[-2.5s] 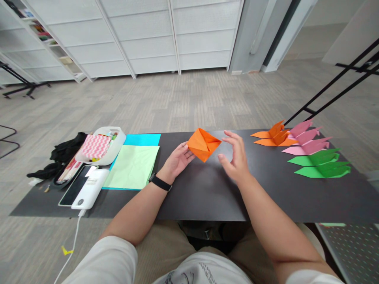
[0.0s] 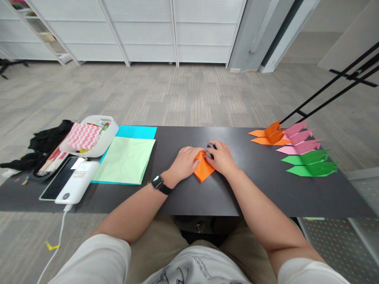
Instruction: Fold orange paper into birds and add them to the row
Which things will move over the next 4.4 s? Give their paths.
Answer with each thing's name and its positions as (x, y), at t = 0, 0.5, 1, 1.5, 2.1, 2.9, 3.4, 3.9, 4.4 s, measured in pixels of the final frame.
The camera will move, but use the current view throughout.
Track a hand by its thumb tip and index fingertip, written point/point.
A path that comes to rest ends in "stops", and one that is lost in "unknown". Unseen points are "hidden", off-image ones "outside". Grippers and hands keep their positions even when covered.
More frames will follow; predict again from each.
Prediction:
orange folded paper: (203, 168) (204, 166) (203, 166) (202, 165) (202, 164) (203, 164) (205, 163) (200, 156) (198, 153)
left hand: (197, 160)/(204, 152) (197, 159)/(204, 152) (192, 161)/(200, 155) (188, 166)/(193, 160) (199, 160)/(203, 149) (199, 160)/(204, 150) (199, 160)/(203, 150) (195, 154)/(197, 151) (197, 154)/(198, 148)
right hand: (206, 156)/(202, 152) (207, 153)/(203, 150) (207, 154)/(203, 150) (206, 154)/(203, 150) (205, 153)/(202, 150) (208, 155)/(204, 154) (223, 166)/(221, 166) (211, 150)/(203, 148) (211, 151)/(203, 149)

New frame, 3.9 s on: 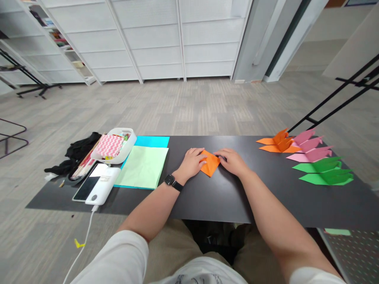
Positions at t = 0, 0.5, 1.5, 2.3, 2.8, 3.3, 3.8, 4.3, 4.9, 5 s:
left hand: (205, 161)/(207, 158) (207, 161)/(208, 156) (209, 169)/(214, 169) (208, 168)/(211, 171) (211, 168)/(211, 170) (211, 169)/(210, 170) (211, 170)/(213, 165) (212, 170)/(214, 168) (211, 171)/(215, 164) (212, 171)/(215, 163)
right hand: (220, 157)/(212, 155) (220, 158)/(213, 156) (224, 160)/(218, 161) (222, 158)/(219, 158) (220, 157)/(220, 158) (219, 157)/(218, 157) (218, 157)/(217, 157) (217, 157)/(217, 158) (219, 155)/(220, 152) (222, 153)/(222, 151)

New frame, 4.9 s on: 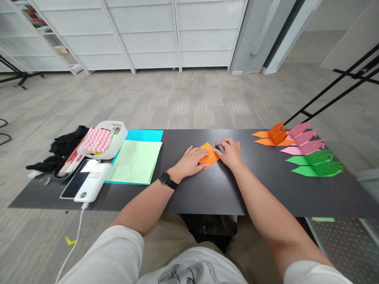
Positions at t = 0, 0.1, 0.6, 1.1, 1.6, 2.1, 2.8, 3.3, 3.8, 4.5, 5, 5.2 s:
orange folded paper: (208, 155) (208, 155) (207, 156) (207, 155) (207, 156) (207, 155) (207, 154) (208, 154) (207, 154) (205, 156) (200, 161) (200, 162)
left hand: (206, 166)/(209, 158) (206, 165)/(210, 157) (206, 165)/(208, 158) (204, 160)/(209, 158) (203, 159)/(208, 158) (203, 160)/(209, 158) (206, 162)/(207, 153) (199, 163)/(205, 151) (200, 155)/(202, 155) (199, 152)/(200, 155) stops
right hand: (214, 149)/(215, 146) (217, 147)/(217, 145) (214, 148)/(215, 145) (213, 149)/(212, 149) (211, 157)/(212, 150) (209, 163)/(211, 156) (211, 158)/(210, 153) (215, 157)/(210, 152) (214, 158)/(210, 153) (210, 165)/(207, 158) (209, 165)/(202, 163) (209, 164)/(202, 163)

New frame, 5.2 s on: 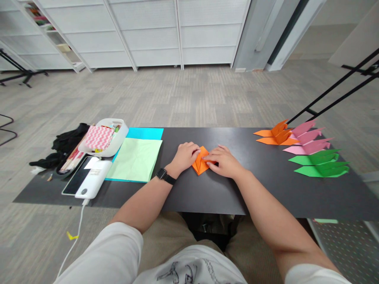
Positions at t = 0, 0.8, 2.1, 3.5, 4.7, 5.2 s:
orange folded paper: (201, 160) (203, 159) (207, 156) (207, 156) (208, 160) (207, 164)
left hand: (199, 151)/(199, 153) (199, 149)/(201, 149) (206, 167)/(207, 155) (205, 165)/(203, 150) (201, 158)/(203, 152) (201, 156)/(203, 154)
right hand: (209, 163)/(202, 162) (213, 162)/(202, 160) (210, 158)/(207, 155) (208, 160)/(208, 155) (213, 155)/(212, 151) (212, 156)/(211, 155)

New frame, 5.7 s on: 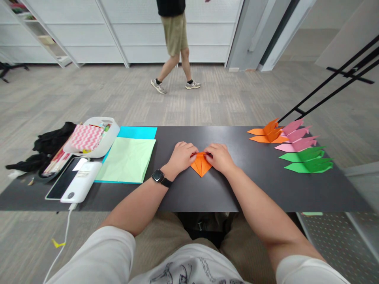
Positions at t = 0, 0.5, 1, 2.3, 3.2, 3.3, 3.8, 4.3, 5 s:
orange folded paper: (201, 164) (201, 166) (202, 166) (202, 165) (201, 161) (200, 161) (200, 156) stops
left hand: (194, 155)/(197, 156) (193, 157)/(198, 158) (199, 160)/(199, 157) (196, 160)/(198, 153) (193, 158)/(198, 153) (194, 157)/(198, 152) (196, 159)/(198, 146) (192, 156)/(199, 152) (199, 166)/(203, 160)
right hand: (207, 155)/(203, 155) (210, 157)/(203, 158) (204, 158)/(201, 157) (208, 157)/(208, 158) (205, 152)/(203, 152) (204, 151)/(204, 153) (206, 156)/(204, 151) (210, 152)/(206, 147) (210, 152)/(206, 147)

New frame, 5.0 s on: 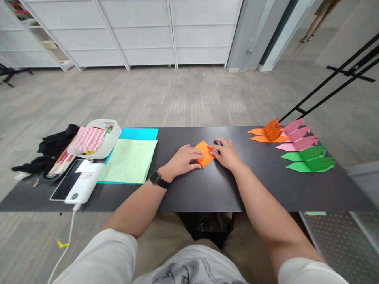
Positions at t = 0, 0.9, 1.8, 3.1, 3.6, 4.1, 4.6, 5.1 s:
orange folded paper: (204, 155) (204, 155) (203, 159) (202, 165) (201, 158) stops
left hand: (200, 166)/(205, 160) (198, 158)/(199, 161) (201, 161)/(198, 153) (197, 155)/(200, 149) (189, 150)/(194, 144) (188, 149)/(193, 145) (192, 158)/(194, 155) (194, 160)/(195, 157)
right hand: (212, 153)/(207, 148) (211, 152)/(207, 148) (209, 153)/(205, 154) (208, 157)/(204, 157) (206, 159)/(202, 151) (210, 157)/(210, 158) (211, 156)/(206, 156) (208, 156)/(201, 155)

